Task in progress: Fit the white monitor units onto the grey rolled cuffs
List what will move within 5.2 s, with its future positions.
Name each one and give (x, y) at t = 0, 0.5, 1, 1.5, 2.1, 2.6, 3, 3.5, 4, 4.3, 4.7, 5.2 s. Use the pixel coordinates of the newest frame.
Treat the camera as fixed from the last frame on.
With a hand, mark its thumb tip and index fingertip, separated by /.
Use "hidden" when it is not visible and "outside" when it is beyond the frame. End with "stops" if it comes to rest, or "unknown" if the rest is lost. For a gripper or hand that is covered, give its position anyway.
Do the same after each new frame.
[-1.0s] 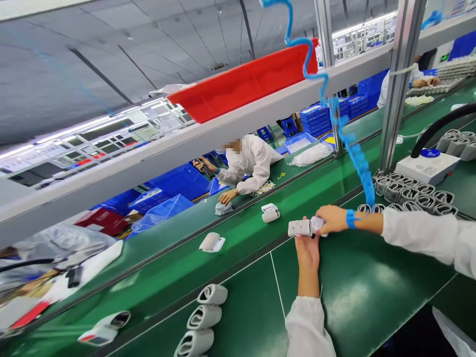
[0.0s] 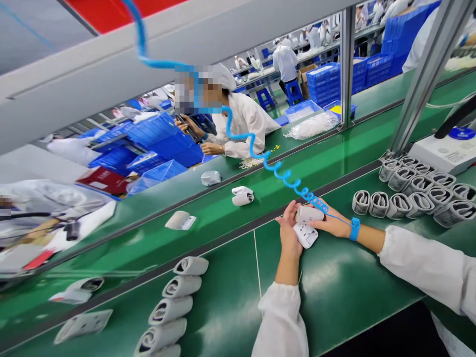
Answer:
white monitor unit: (306, 234) (306, 236) (308, 221) (300, 218) (302, 219) (304, 220) (304, 215) (304, 209) (304, 210) (303, 211) (309, 212) (313, 215)
grey rolled cuff: (309, 214) (310, 219) (319, 207) (319, 207) (317, 208) (317, 210) (317, 211) (313, 212) (311, 215) (310, 216) (311, 225) (316, 226)
left hand: (275, 216)/(295, 203) (284, 220)/(287, 218) (311, 225)/(297, 208) (285, 217)/(289, 203) (290, 218)/(291, 202) (294, 219)/(290, 204) unknown
right hand: (307, 226)/(307, 210) (306, 237)/(301, 219) (311, 220)/(305, 210) (313, 202)/(308, 206) (312, 214)/(306, 208) (311, 217)/(308, 210) (309, 220)/(307, 211) (313, 222)/(303, 207) (320, 225)/(300, 214) (314, 216)/(304, 203) (313, 215)/(304, 208) (316, 226)/(310, 219)

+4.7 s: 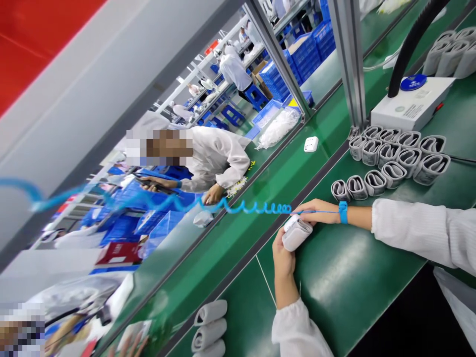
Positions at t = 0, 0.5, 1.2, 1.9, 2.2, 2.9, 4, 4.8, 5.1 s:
white monitor unit: (291, 223) (295, 225) (286, 231) (209, 241) stops
grey rolled cuff: (297, 235) (300, 234) (275, 233) (211, 251) stops
white monitor unit: (311, 144) (311, 144) (311, 144) (311, 144) (254, 201) (198, 341) outside (198, 277) (234, 250)
grey rolled cuff: (340, 190) (340, 190) (340, 190) hidden hidden hidden (309, 210) (298, 215) (297, 219)
left hand: (293, 230)/(285, 219) (298, 231)/(288, 220) (288, 226)/(282, 218) (281, 223)/(277, 216) (280, 222)/(277, 217) (270, 226)/(276, 214) (274, 232)/(281, 217) (233, 240)/(235, 235) (241, 245)/(256, 228)
right hand: (298, 222)/(290, 216) (306, 230)/(299, 225) (294, 223)/(294, 220) (265, 181)/(261, 178) (278, 176)/(278, 168) (321, 206)/(306, 189) (309, 221)/(300, 200) (292, 227)/(292, 213) (294, 215)/(291, 212)

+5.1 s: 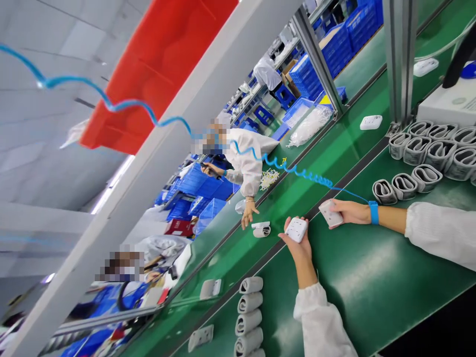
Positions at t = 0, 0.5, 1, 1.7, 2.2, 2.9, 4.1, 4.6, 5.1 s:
white monitor unit: (296, 229) (317, 228) (323, 229) (330, 227) (332, 215) (336, 216) (326, 237) (274, 199) (278, 178)
grey rolled cuff: (331, 213) (336, 217) (339, 217) (341, 218) (343, 218) (346, 222) (315, 237) (275, 206) (280, 183)
left hand: (278, 231)/(290, 218) (298, 227)/(308, 212) (302, 229)/(311, 210) (312, 229)/(308, 212) unknown
right hand: (327, 210)/(323, 207) (331, 218)/(321, 213) (330, 225)/(323, 214) (326, 230)/(324, 215) (336, 224)/(319, 216) (331, 217)/(318, 206) (328, 217)/(323, 211) (297, 180)/(300, 177) (302, 178)/(297, 170)

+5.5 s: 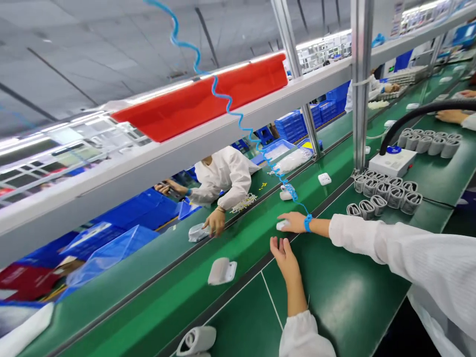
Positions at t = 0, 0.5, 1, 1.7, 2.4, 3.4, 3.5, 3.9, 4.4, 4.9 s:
white monitor unit: (283, 225) (306, 240) (312, 238) (314, 238) (336, 242) (330, 240) stops
white monitor unit: (324, 178) (324, 178) (324, 178) (324, 178) (324, 178) (324, 178) (324, 178) (324, 178) (324, 178) (272, 220)
grey rolled cuff: (354, 211) (351, 213) (348, 214) (346, 212) (344, 214) (347, 225) (342, 223) stops
grey rolled cuff: (367, 209) hidden hidden hidden hidden hidden hidden (383, 216) (376, 221) (373, 223)
grey rolled cuff: (379, 204) hidden hidden hidden hidden hidden hidden hidden (400, 220) (410, 223)
left hand: (285, 238)/(275, 235) (284, 239)/(290, 230) (287, 236)/(296, 231) (292, 236)/(298, 229) (339, 248)/(326, 236) (355, 230)/(350, 217) (352, 229)/(344, 214) (386, 228)/(377, 208) (393, 235)/(389, 212) (282, 216)/(267, 213)
right hand: (285, 230)/(278, 222) (338, 224)/(328, 213) (345, 218)/(340, 212) (344, 218)/(338, 205) (342, 221)/(338, 214) (364, 227)/(341, 211) unknown

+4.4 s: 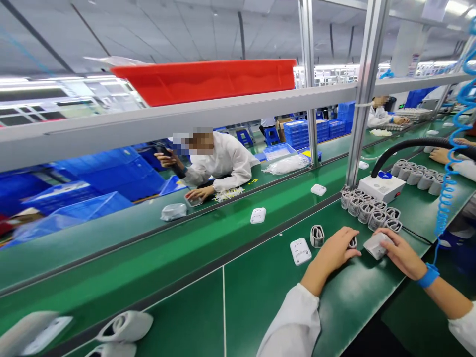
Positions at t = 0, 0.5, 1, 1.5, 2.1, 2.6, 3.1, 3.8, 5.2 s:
white monitor unit: (258, 215) (249, 218) (256, 225) (250, 262) (256, 261) (261, 257) (265, 260) (264, 255) (271, 256)
grey rolled cuff: (376, 246) (381, 250) (385, 251) (282, 258) (273, 248) (275, 250) (276, 252) (274, 253) (271, 268)
left hand: (365, 259)/(366, 235) (261, 216)/(246, 211) (254, 224)/(246, 220) (239, 260)/(247, 249) (242, 260)/(252, 247) (253, 261)/(261, 246) (260, 269)/(262, 248) (264, 258)/(262, 249) (271, 273)/(268, 260)
right hand: (377, 240)/(374, 234) (391, 240)/(376, 238) (392, 244)/(372, 234) (277, 262)/(281, 250) (279, 246)/(272, 246) (277, 253)/(273, 251) (275, 259)/(272, 250) (274, 261)/(272, 244) (274, 264)/(267, 254)

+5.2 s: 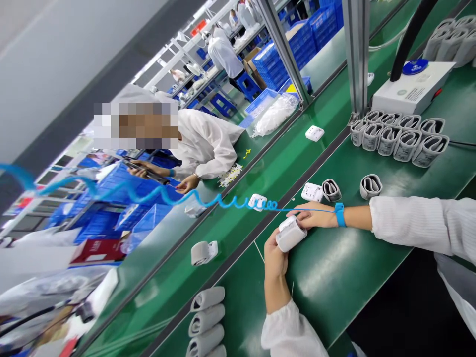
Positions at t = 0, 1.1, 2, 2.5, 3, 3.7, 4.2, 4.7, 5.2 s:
white monitor unit: (312, 192) (312, 192) (312, 192) (312, 192) (306, 199) (290, 233) (296, 229) (299, 230) (301, 232)
white monitor unit: (287, 225) (263, 208) (235, 188) (235, 188) (235, 188) hidden hidden hidden hidden
grey rolled cuff: (331, 190) (331, 190) (331, 190) (327, 201) (308, 192) (310, 214) (314, 210) (310, 214) (311, 218)
grey rolled cuff: (292, 236) (273, 217) (238, 199) (238, 199) (238, 199) hidden hidden hidden hidden
left hand: (295, 236)/(289, 224) (282, 223)/(277, 213) (286, 220)/(284, 212) (313, 214)/(301, 200) (321, 197)/(306, 187) (267, 234)/(280, 211) (276, 231)/(289, 210) (278, 232)/(290, 211) (285, 234)/(293, 212)
right hand: (294, 229)/(286, 220) (277, 199)/(279, 197) (293, 180)/(293, 171) (327, 207)/(316, 195) (311, 184)/(310, 183) (312, 218)/(306, 205) (307, 210)/(308, 199) (310, 219)/(305, 212) (312, 228)/(305, 217)

